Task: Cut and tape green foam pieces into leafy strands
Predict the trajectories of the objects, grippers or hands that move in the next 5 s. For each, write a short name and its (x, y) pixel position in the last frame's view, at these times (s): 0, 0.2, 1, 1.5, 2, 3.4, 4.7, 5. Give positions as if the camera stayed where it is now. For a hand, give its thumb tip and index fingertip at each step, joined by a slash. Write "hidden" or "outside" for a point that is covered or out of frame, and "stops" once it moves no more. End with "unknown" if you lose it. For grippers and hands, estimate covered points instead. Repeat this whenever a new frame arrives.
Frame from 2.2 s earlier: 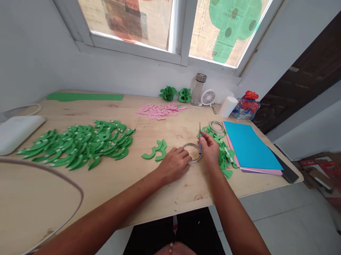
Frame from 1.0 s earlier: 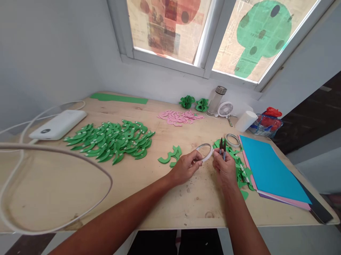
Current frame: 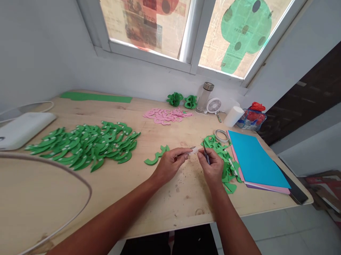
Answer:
thin white tape roll: (188, 152) (185, 148) (183, 148) (182, 149) (183, 149) (181, 150) stops
small thread snips with dark blades: (206, 154) (209, 148) (197, 153) (196, 152) (198, 151) (197, 153) stops
left hand: (187, 156)/(192, 153) (184, 152)/(188, 148) (183, 151)/(188, 147) (184, 152)/(188, 147) (183, 152)/(188, 147) (185, 153)/(189, 149) (186, 154)/(191, 151) (187, 154)/(192, 150)
right hand: (198, 154)/(199, 153) (204, 151)/(206, 143) (195, 154)/(189, 154) (195, 153)/(190, 156) (195, 153)/(192, 154) stops

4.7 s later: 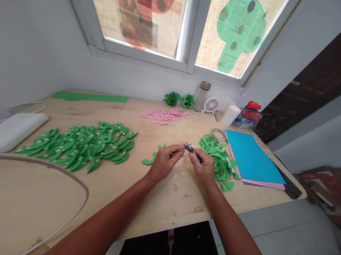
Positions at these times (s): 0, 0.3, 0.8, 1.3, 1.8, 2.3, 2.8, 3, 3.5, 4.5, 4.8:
thin white tape roll: (178, 151) (179, 151) (177, 149) (177, 149) (177, 149) (177, 149) (176, 148) (176, 147) (177, 148) (184, 150) (187, 150)
right hand: (190, 154)/(188, 152) (190, 154)/(189, 152) (191, 154)/(191, 151) (189, 155)/(189, 152) (190, 154)/(189, 153) (190, 154)/(190, 154) (190, 154)/(192, 152) (188, 155)/(190, 152) (189, 155)/(189, 155) (192, 153)/(196, 149) (194, 152)/(197, 148)

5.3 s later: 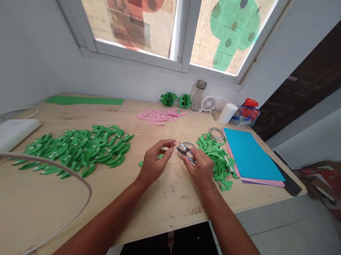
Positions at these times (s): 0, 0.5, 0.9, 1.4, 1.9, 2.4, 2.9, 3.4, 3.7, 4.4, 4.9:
small thread snips with dark blades: (188, 154) (182, 158) stops
left hand: (174, 149)/(176, 143) (171, 153)/(176, 150) (172, 154)/(175, 153) (171, 153)/(174, 155) (170, 154)/(174, 150) (171, 155)/(177, 150) (168, 155)/(174, 143) (172, 157)/(177, 142) (172, 157)/(178, 143) stops
right hand: (183, 156)/(188, 152) (177, 161)/(182, 156) stops

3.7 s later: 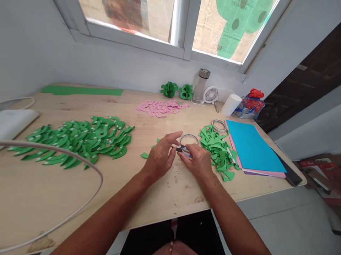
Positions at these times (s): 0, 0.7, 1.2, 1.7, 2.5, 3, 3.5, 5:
left hand: (175, 148)/(182, 134) (174, 150)/(185, 136) (174, 150)/(184, 135) (174, 150)/(184, 136) (174, 151)/(184, 136) (173, 151)/(185, 136) (173, 150)/(182, 134) (171, 146)/(175, 131)

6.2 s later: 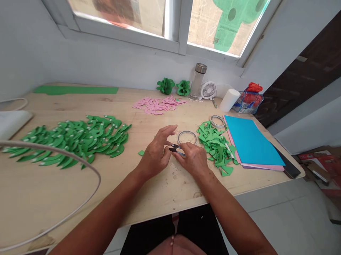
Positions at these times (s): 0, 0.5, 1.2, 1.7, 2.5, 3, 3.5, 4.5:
left hand: (166, 149)/(179, 128) (167, 153)/(181, 128) (168, 152)/(178, 129) (166, 148)/(170, 127) (168, 149)/(175, 130) (168, 150)/(175, 130) (170, 150)/(176, 131) (169, 147)/(174, 129)

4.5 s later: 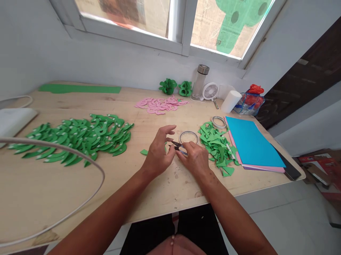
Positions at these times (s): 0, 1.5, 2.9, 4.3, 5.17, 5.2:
left hand: (172, 146)/(177, 128) (172, 143)/(174, 127) (173, 142)/(173, 128) (175, 141)/(174, 128) stops

